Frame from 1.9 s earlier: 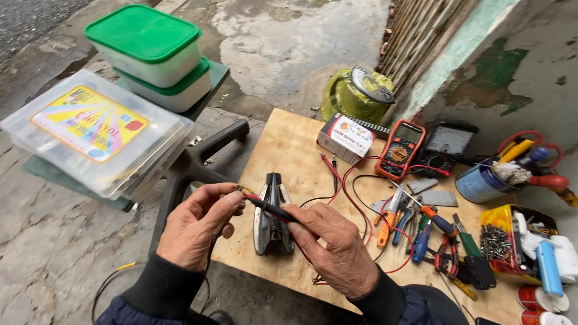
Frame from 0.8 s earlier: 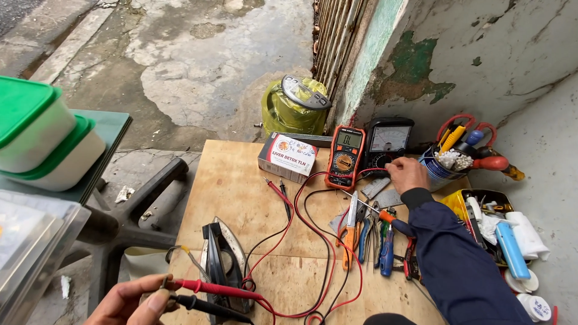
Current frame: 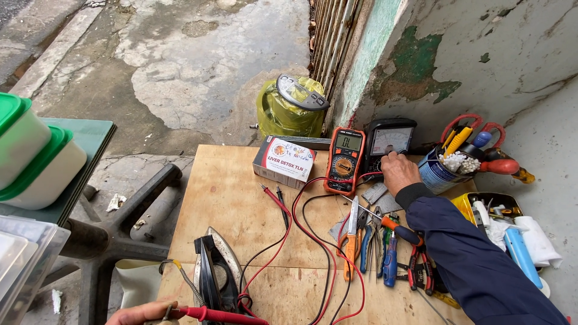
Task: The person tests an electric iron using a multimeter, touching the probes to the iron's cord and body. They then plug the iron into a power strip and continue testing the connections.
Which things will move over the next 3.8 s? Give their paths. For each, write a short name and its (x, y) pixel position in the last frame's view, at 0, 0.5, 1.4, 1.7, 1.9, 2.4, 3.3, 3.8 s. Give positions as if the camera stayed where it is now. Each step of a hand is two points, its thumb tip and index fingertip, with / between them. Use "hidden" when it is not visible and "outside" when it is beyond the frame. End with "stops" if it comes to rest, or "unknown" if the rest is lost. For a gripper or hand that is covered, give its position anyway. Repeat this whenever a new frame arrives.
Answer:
red and black multimeter probes: (221, 316) (221, 315) outside outside outside outside outside outside
iron's power cord plug: (166, 316) (173, 313) (143, 323) (139, 322) (137, 323) outside outside outside
left hand: (164, 323)/(180, 306) (172, 318)/(177, 300) outside/(149, 307) (140, 324)/(133, 316) (137, 324)/(130, 321) (136, 324)/(126, 322) outside/(138, 310) outside/(146, 313)
right hand: (390, 170)/(387, 163) (309, 225)/(304, 226) outside outside outside outside outside outside

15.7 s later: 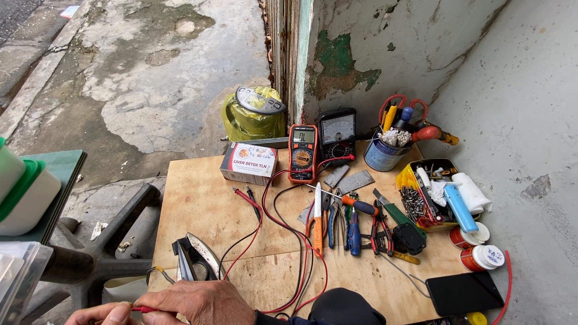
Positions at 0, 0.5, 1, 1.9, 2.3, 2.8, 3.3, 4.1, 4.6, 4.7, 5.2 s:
red and black multimeter probes: (144, 310) (145, 310) (143, 316) (185, 286) (191, 284) (186, 291) (178, 296) (190, 306) (196, 303) (196, 303) (202, 295)
iron's power cord plug: hidden hidden (92, 320) (148, 288) (146, 286) (139, 288) (129, 294) (151, 299) (158, 296) (158, 296) (157, 290)
right hand: (149, 313)/(135, 304) (150, 312)/(135, 304) (148, 319)/(153, 322) (189, 289)/(184, 297) (195, 288)/(193, 294) (187, 294)/(187, 299) (182, 298)/(176, 302) (181, 289)/(184, 294) (183, 287)/(181, 299) (182, 288)/(181, 300) (200, 276)/(195, 277)

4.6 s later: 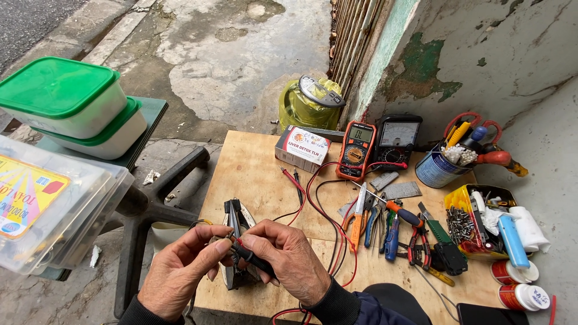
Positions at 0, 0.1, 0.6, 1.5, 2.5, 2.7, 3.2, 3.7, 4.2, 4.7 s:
red and black multimeter probes: (250, 255) (250, 256) (253, 251) (255, 259) (262, 256) (256, 244) (265, 247) (263, 241) (256, 243) (253, 248)
iron's power cord plug: (217, 241) (217, 241) (216, 235) (220, 243) (228, 241) (232, 233) (226, 231) (228, 231) (222, 231) (220, 232)
left hand: (225, 244)/(232, 233) (225, 245)/(233, 232) (218, 238)/(224, 230) (220, 243)/(225, 238) (227, 240)/(231, 234) (229, 234)/(234, 228) (224, 230)/(227, 225) (229, 232)/(231, 224) (223, 229)/(226, 224) (220, 232)/(224, 225)
right hand: (246, 238)/(242, 247) (245, 238)/(242, 248) (262, 232)/(254, 232) (389, 161)/(399, 165) (336, 173)/(330, 179) (279, 229)/(279, 220) (265, 258)/(269, 240) (273, 249)/(269, 233) (264, 253)/(262, 236) (260, 238)/(250, 248)

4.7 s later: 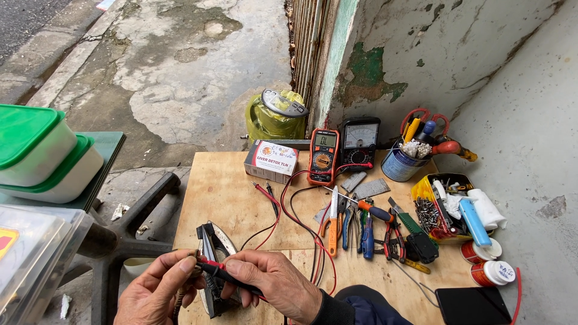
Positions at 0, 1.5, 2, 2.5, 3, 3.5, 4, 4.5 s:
red and black multimeter probes: (226, 274) (226, 276) (226, 276) (228, 276) (241, 278) (231, 253) (216, 256) (215, 258)
iron's power cord plug: (191, 263) (193, 267) (193, 267) (193, 265) (204, 264) (202, 257) (192, 259) (188, 262)
left hand: (190, 262)/(195, 254) (196, 267)/(199, 259) (196, 269)/(198, 260) (193, 266)/(196, 257) (206, 262)/(208, 255) (204, 253)/(206, 243) (190, 253)/(189, 251) (183, 249)/(202, 247)
right hand: (228, 264)/(221, 275) (367, 163)/(360, 161) (366, 164)/(360, 162) (359, 174)/(357, 178) (327, 201)/(327, 214) (219, 255)/(217, 256) (211, 259)/(203, 261) (211, 260)/(206, 261)

